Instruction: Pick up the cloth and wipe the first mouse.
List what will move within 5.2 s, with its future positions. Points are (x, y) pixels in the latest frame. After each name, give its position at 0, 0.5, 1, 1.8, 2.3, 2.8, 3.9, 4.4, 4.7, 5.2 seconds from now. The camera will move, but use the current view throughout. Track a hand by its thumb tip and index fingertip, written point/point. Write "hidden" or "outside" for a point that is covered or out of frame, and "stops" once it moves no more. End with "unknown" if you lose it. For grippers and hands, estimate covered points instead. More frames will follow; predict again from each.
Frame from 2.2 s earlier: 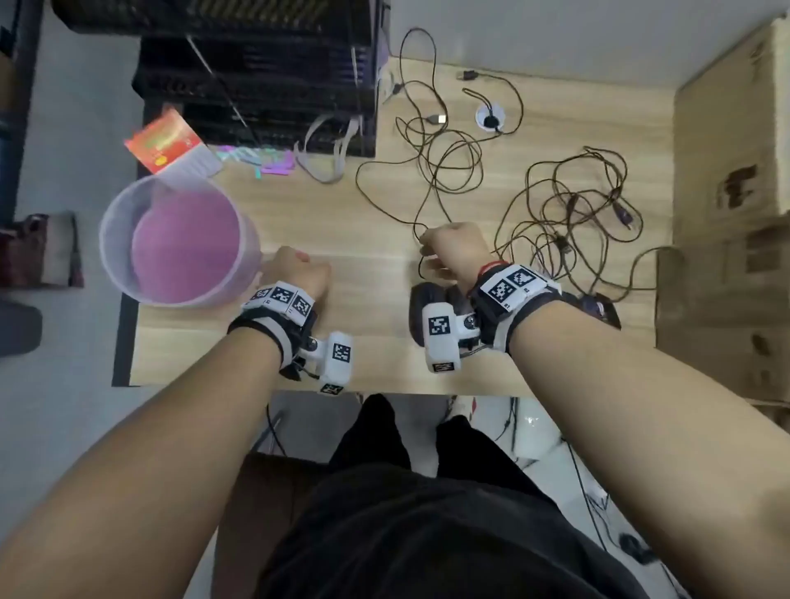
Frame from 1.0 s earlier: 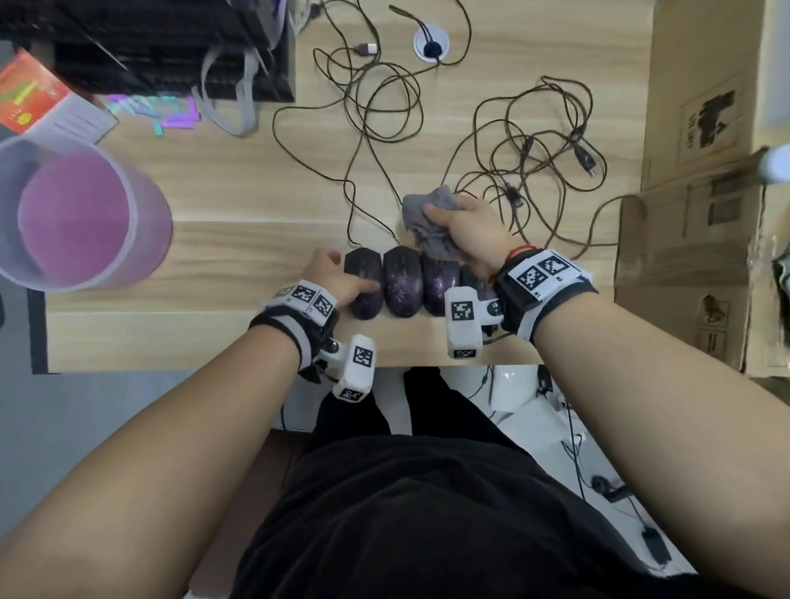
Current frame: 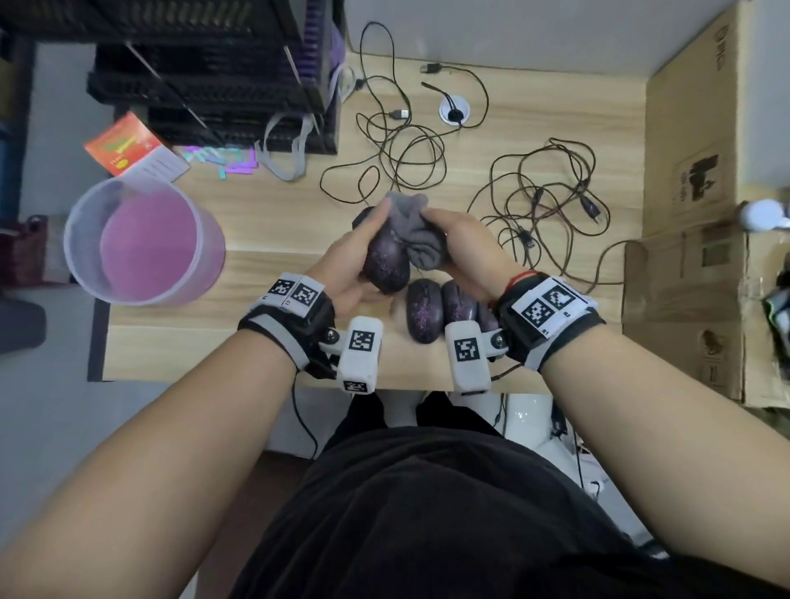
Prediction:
grey cloth: (417, 230) (409, 208) (400, 197) (410, 192) (436, 173) (425, 168) (379, 215) (378, 225) (417, 178) (424, 173)
black wired mouse: (384, 252) (374, 220) (381, 223) (372, 191) (392, 206) (392, 202) (383, 177) (377, 167) (386, 196) (389, 204)
left hand: (392, 203)/(410, 226) (353, 189)/(391, 205) (361, 188)/(399, 202) (356, 161)/(394, 171) (382, 164)/(415, 181) (384, 161)/(415, 181) (336, 124)/(393, 144) (351, 106)/(411, 150) (369, 138)/(396, 164) (368, 146)/(409, 176)
right hand: (418, 214)/(403, 226) (396, 206)/(391, 194) (382, 223)/(385, 204) (401, 224)/(410, 206) (428, 171)/(442, 168) (428, 158)/(411, 153) (378, 242)/(367, 230) (370, 245)/(370, 231) (398, 186)/(398, 174) (411, 172)/(412, 166)

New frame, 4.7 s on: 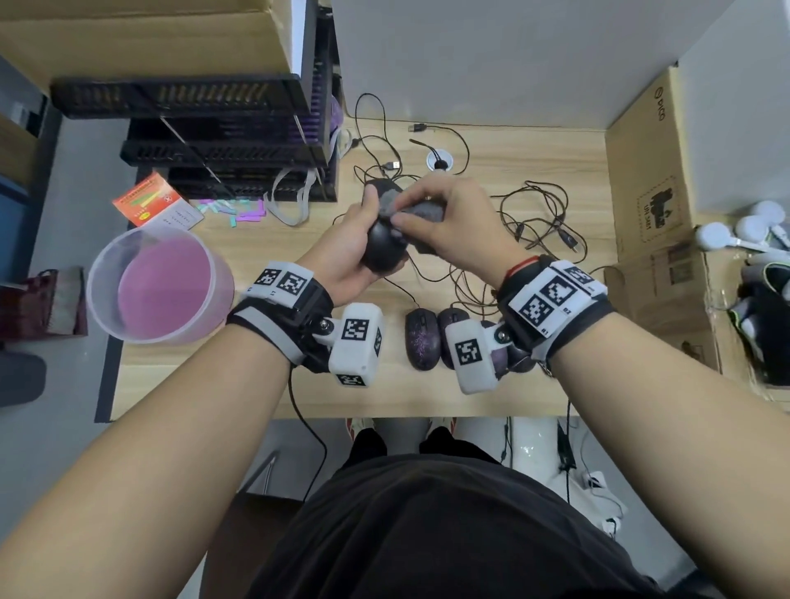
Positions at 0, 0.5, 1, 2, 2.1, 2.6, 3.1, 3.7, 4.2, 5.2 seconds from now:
grey cloth: (410, 214) (416, 210) (429, 202) (411, 172) (395, 185) (419, 181) (405, 186) (407, 192) (404, 187) (409, 199)
black wired mouse: (384, 230) (387, 236) (375, 219) (398, 227) (391, 231) (392, 225) (386, 225) (380, 211) (383, 218) (389, 228)
left hand: (368, 184)/(391, 205) (367, 190)/(403, 215) (348, 180)/(387, 201) (380, 188)/(403, 193) (386, 188)/(404, 187) (372, 191)/(397, 202) (363, 172)/(412, 203) (365, 173)/(404, 188) (372, 178)/(408, 191) (352, 166)/(413, 205)
right hand: (394, 222)/(394, 211) (405, 210)/(405, 205) (426, 175)/(432, 174) (409, 183)/(403, 181) (399, 204)/(394, 203) (417, 190)/(411, 198) (399, 198)/(399, 192) (403, 209)/(394, 191) (402, 201)/(388, 182) (425, 205)/(394, 188)

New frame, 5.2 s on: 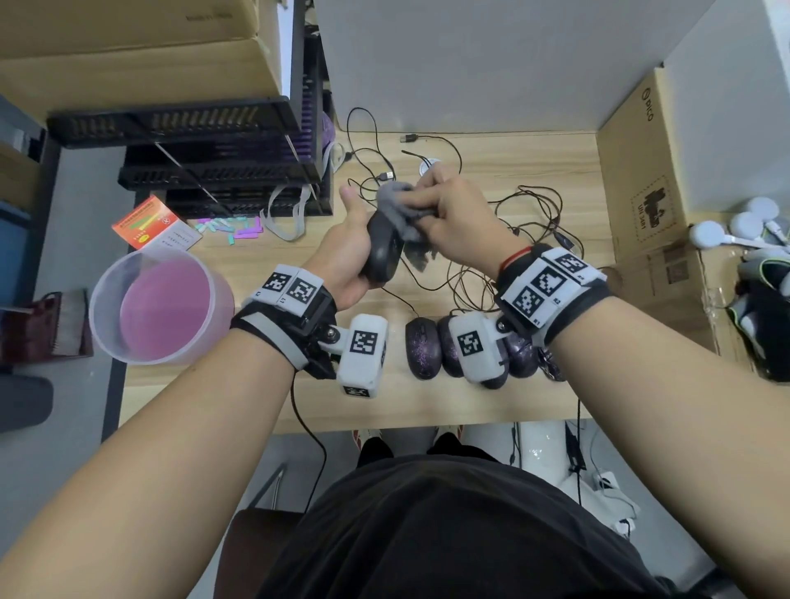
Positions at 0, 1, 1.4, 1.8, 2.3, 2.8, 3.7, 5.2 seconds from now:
grey cloth: (401, 212) (417, 196) (424, 194) (402, 232) (411, 230) (422, 200) (403, 208) (379, 241)
black wired mouse: (383, 242) (381, 228) (387, 231) (379, 231) (376, 221) (389, 238) (384, 226) (363, 204)
left hand: (343, 183)/(405, 218) (374, 194)/(402, 210) (372, 174)/(409, 213) (372, 182)/(409, 210) (375, 173)/(399, 202) (374, 197)/(400, 215) (344, 167)/(398, 196) (346, 177)/(406, 201)
right hand: (417, 218)/(386, 203) (404, 197)/(411, 172) (412, 185)/(423, 190) (384, 238)/(405, 234) (397, 230)/(408, 220) (401, 196)/(423, 204) (395, 230)/(402, 215) (372, 265)/(375, 241)

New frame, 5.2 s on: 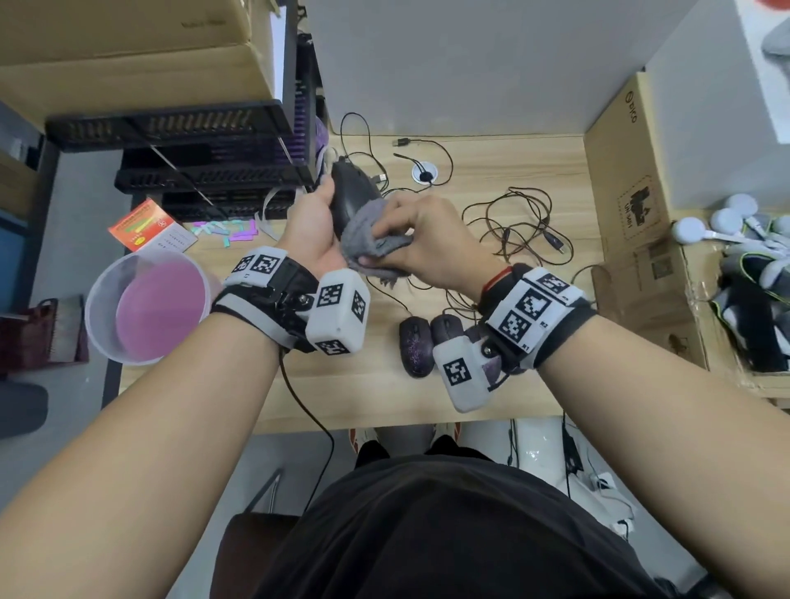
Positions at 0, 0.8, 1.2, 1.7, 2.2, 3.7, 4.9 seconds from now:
grey cloth: (369, 237) (378, 204) (414, 178) (402, 192) (397, 201) (414, 223) (401, 200)
black wired mouse: (353, 201) (367, 243) (370, 231) (364, 222) (360, 233) (350, 241) (352, 234)
left hand: (337, 175)/(394, 198) (335, 188)/(391, 214) (342, 178)/(393, 213) (341, 157)/(389, 196) (357, 189)/(384, 204) (403, 160)/(378, 217) (374, 136)/(375, 204)
right hand: (362, 260)/(365, 237) (371, 219)/(370, 217) (406, 174)/(403, 184) (392, 199)/(389, 201) (397, 200)/(391, 207) (398, 202)/(410, 222) (385, 187)/(390, 192)

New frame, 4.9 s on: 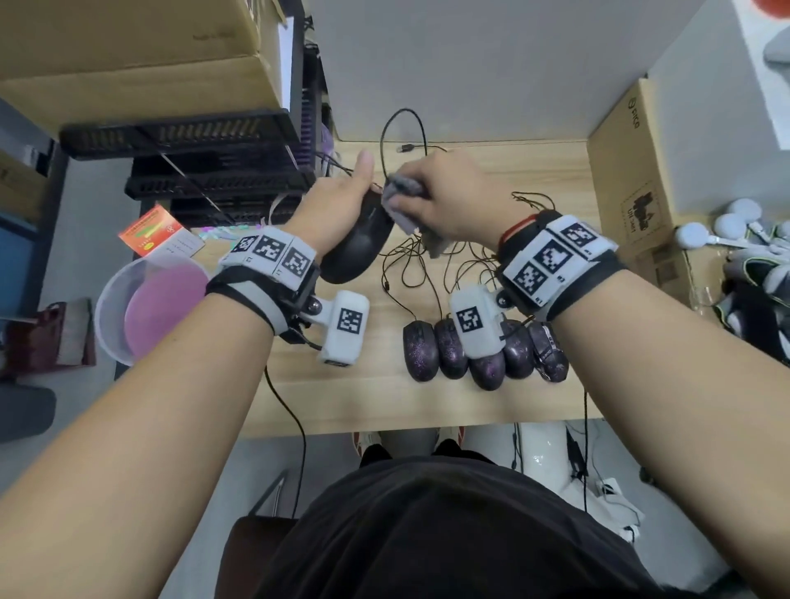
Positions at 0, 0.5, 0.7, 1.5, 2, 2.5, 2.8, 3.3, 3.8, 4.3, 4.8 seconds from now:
grey cloth: (406, 206) (471, 250) (519, 245) (430, 224) (529, 235) (481, 209) (456, 222) (470, 181) (391, 212) (432, 247) (412, 234)
black wired mouse: (358, 240) (313, 233) (285, 222) (362, 235) (300, 205) (407, 238) (394, 239) (341, 216) (306, 248) (336, 257) (373, 217)
left hand: (380, 145)/(380, 210) (312, 178)/(317, 207) (272, 160)/(284, 188) (382, 176)/(374, 207) (304, 140)/(313, 161) (431, 169)/(417, 216) (420, 182)/(408, 214) (358, 151)/(346, 190) (316, 206)/(304, 227) (352, 209)/(342, 236) (373, 175)/(379, 187)
right hand: (391, 194)/(395, 199) (461, 235)/(467, 240) (512, 241)/(514, 238) (420, 213)/(426, 217) (526, 224)/(523, 227) (464, 194)/(468, 201) (441, 208)/(443, 208) (475, 156)/(472, 157) (386, 211)/(382, 186) (440, 226)/(443, 230) (408, 224)/(400, 217)

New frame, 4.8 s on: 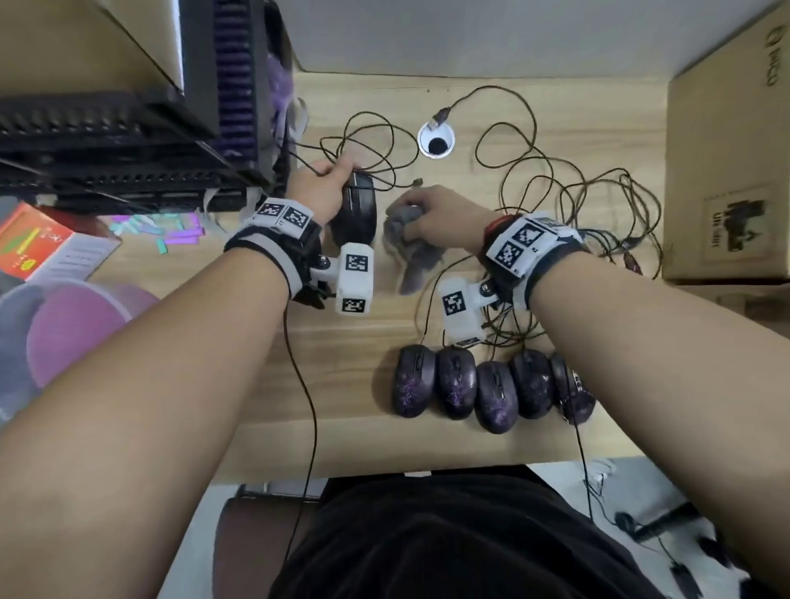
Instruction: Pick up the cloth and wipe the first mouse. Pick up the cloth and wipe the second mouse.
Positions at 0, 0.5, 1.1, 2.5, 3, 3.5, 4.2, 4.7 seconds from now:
grey cloth: (411, 243) (381, 236) (400, 203) (400, 226) (419, 295) (479, 309) (468, 283) (470, 235)
black wired mouse: (355, 212) (343, 210) (341, 204) (327, 210) (328, 216) (328, 216) (328, 216) hidden
purple-patterned wired mouse: (413, 380) (413, 380) (413, 380) (413, 380) (413, 380) (414, 369) (386, 306) (400, 310)
left hand: (353, 154)/(363, 174) (374, 196)/(335, 190) (342, 223)/(317, 185) (340, 257)/(326, 229) (405, 308)/(409, 291) (440, 411)/(392, 358) (432, 346)/(367, 292) (439, 272)/(438, 276)
right hand: (405, 232)/(393, 215) (373, 218)/(363, 177) (397, 181)/(401, 154) (396, 186)/(395, 192) (405, 299)/(403, 286) (483, 297)/(481, 282) (471, 272)/(466, 255) (453, 255)/(449, 210)

